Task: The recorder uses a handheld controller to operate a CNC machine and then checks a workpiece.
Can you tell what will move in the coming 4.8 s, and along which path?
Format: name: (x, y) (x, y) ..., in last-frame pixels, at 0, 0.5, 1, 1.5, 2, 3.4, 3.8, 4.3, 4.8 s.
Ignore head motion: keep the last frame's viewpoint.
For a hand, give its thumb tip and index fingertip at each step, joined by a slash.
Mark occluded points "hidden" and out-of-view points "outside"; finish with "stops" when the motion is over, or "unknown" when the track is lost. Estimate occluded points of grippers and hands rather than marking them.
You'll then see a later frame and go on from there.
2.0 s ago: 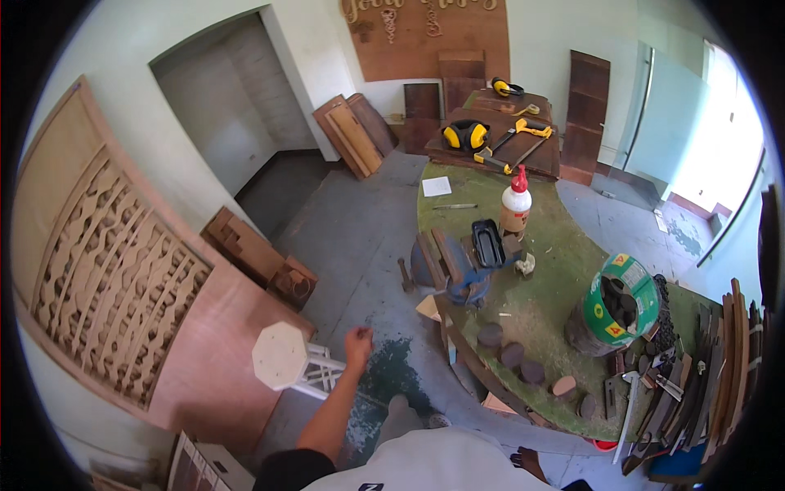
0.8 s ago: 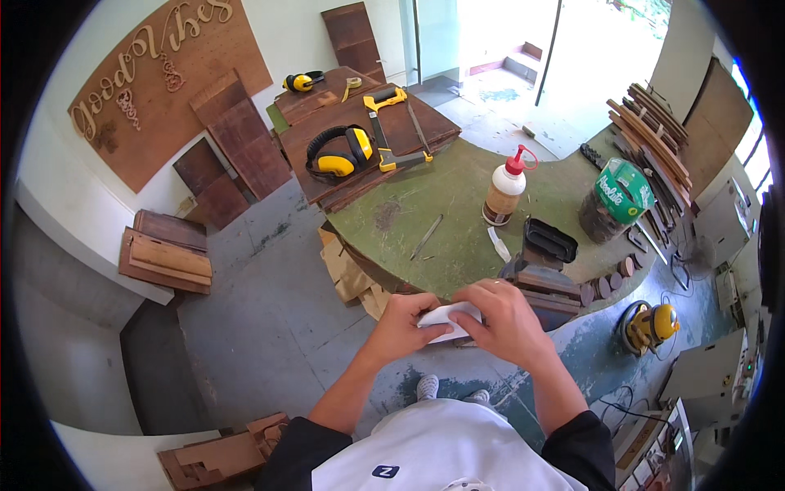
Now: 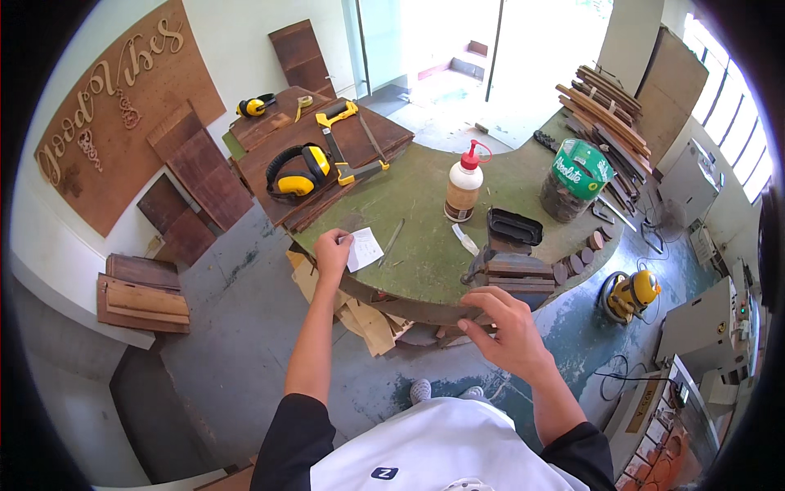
small white paper: (363, 249) (398, 255) (412, 308) (410, 307) (396, 298) hidden (678, 321) (694, 266) (697, 236)
left hand: (349, 237)/(345, 235) (380, 244)/(380, 239) (402, 287)/(404, 280) (403, 286)/(403, 289) (396, 292)/(395, 294) (599, 335)/(591, 331) (670, 318)/(669, 316) (685, 268)/(686, 264) (689, 238)/(689, 239)
right hand: (468, 323)/(470, 302) (464, 305)/(469, 281) (419, 289)/(423, 283) (420, 296)/(420, 287) (410, 301)/(411, 294) (603, 350)/(604, 348) (673, 336)/(673, 336) (691, 277)/(692, 277) (697, 242)/(697, 245)

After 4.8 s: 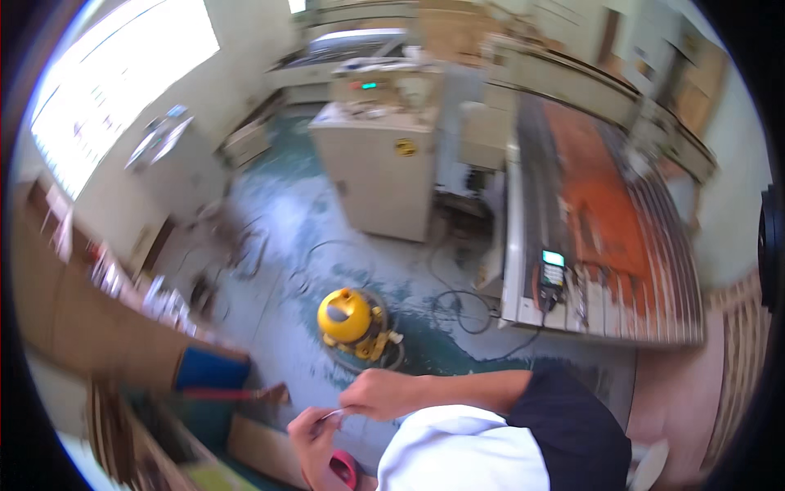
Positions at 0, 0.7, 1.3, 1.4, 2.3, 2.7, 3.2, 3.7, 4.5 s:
small white paper: (332, 414) (215, 260) (214, 189) (222, 179) (225, 116) (209, 120) (181, 125) hidden hidden
black handheld CNC controller: (177, 113) (177, 113) (177, 113) (177, 113) (177, 113) (177, 113) (177, 113) (170, 108) (237, 68)
left hand: (336, 418)/(335, 414) (214, 267)/(216, 261) (212, 192)/(213, 193) (219, 179)/(221, 180) (221, 121)/(223, 118) (206, 122)/(207, 121) (184, 121)/(182, 125) (170, 115)/(168, 117) (235, 73)/(235, 70)
right hand: (351, 414)/(355, 407) (217, 263)/(223, 262) (221, 186)/(224, 185) (231, 167)/(235, 167) (244, 102)/(247, 102) (228, 102)/(230, 103) (193, 110)/(192, 109) (175, 110)/(174, 107) (237, 72)/(246, 65)

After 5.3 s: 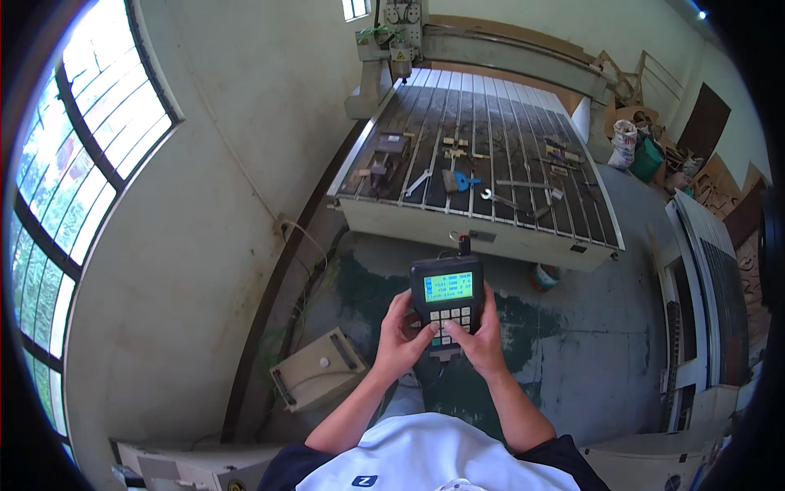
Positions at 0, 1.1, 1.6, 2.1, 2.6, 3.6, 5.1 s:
black handheld CNC controller: (448, 302) (431, 217) (444, 215) (445, 215) (443, 215) stops
left hand: (436, 326)/(423, 292) (424, 239)/(410, 214) (434, 228)/(423, 212) stops
right hand: (451, 323)/(474, 280) (434, 234)/(450, 204) (446, 231)/(462, 203) (447, 230)/(463, 202) (446, 230)/(461, 202) (444, 233)/(459, 203) (444, 237)/(456, 202)

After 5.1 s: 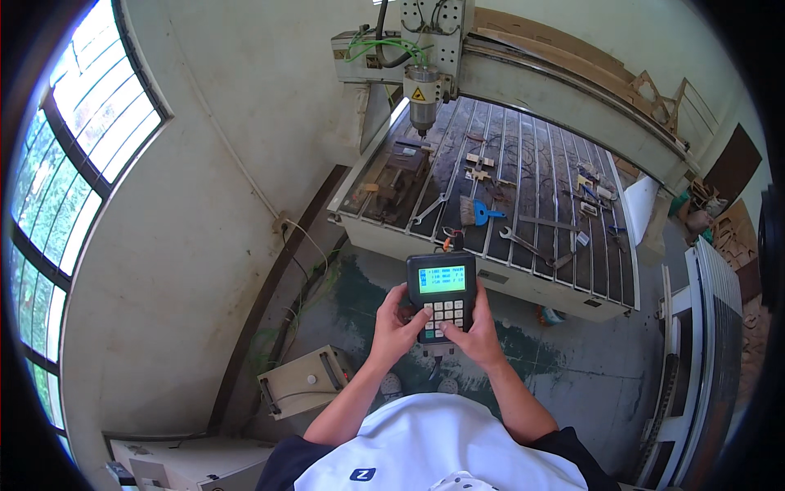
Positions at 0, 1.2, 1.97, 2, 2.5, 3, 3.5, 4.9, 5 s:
black handheld CNC controller: (443, 296) (419, 286) (388, 272) (386, 269) (353, 266) (360, 300) (368, 301) (374, 307) (374, 308)
left hand: (428, 309)/(419, 288) (405, 306)/(397, 277) (377, 289)/(372, 267) (377, 286)/(371, 265) (353, 280)/(340, 273) (356, 309)/(345, 308) unknown
right hand: (445, 324)/(468, 277) (425, 307)/(446, 269) (396, 289)/(417, 255) (395, 285)/(416, 253) (365, 272)/(370, 249) (367, 301)/(373, 287) (374, 306)/(383, 294) (379, 311)/(390, 302) (378, 311)/(390, 301)

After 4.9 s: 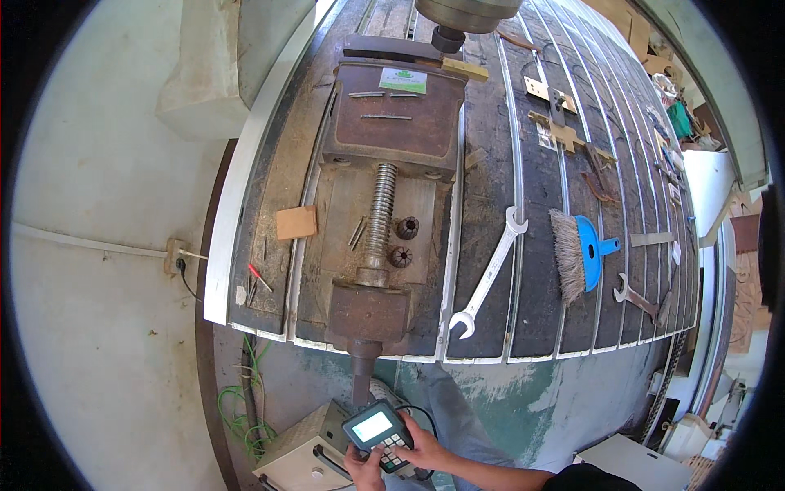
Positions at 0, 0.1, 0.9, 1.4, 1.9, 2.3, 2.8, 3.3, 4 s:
black handheld CNC controller: (380, 437) (380, 437) (376, 438) (375, 439) (374, 441) (342, 452) (317, 441) (399, 427) (519, 278)
left hand: (378, 451)/(369, 442) (377, 451)/(369, 444) (372, 452)/(366, 445) (370, 452)/(362, 443) (338, 451)/(330, 445) (195, 239)/(179, 202) (414, 38)/(408, 35) (424, 52)/(422, 44) (425, 44)/(424, 38)
right hand: (393, 448)/(401, 412) (392, 447)/(401, 411) (388, 449)/(395, 414) (388, 449)/(395, 414) (385, 451)/(393, 414) (357, 459)/(351, 425) (335, 461)/(333, 424) (420, 459)/(415, 394) (518, 305)/(526, 260)

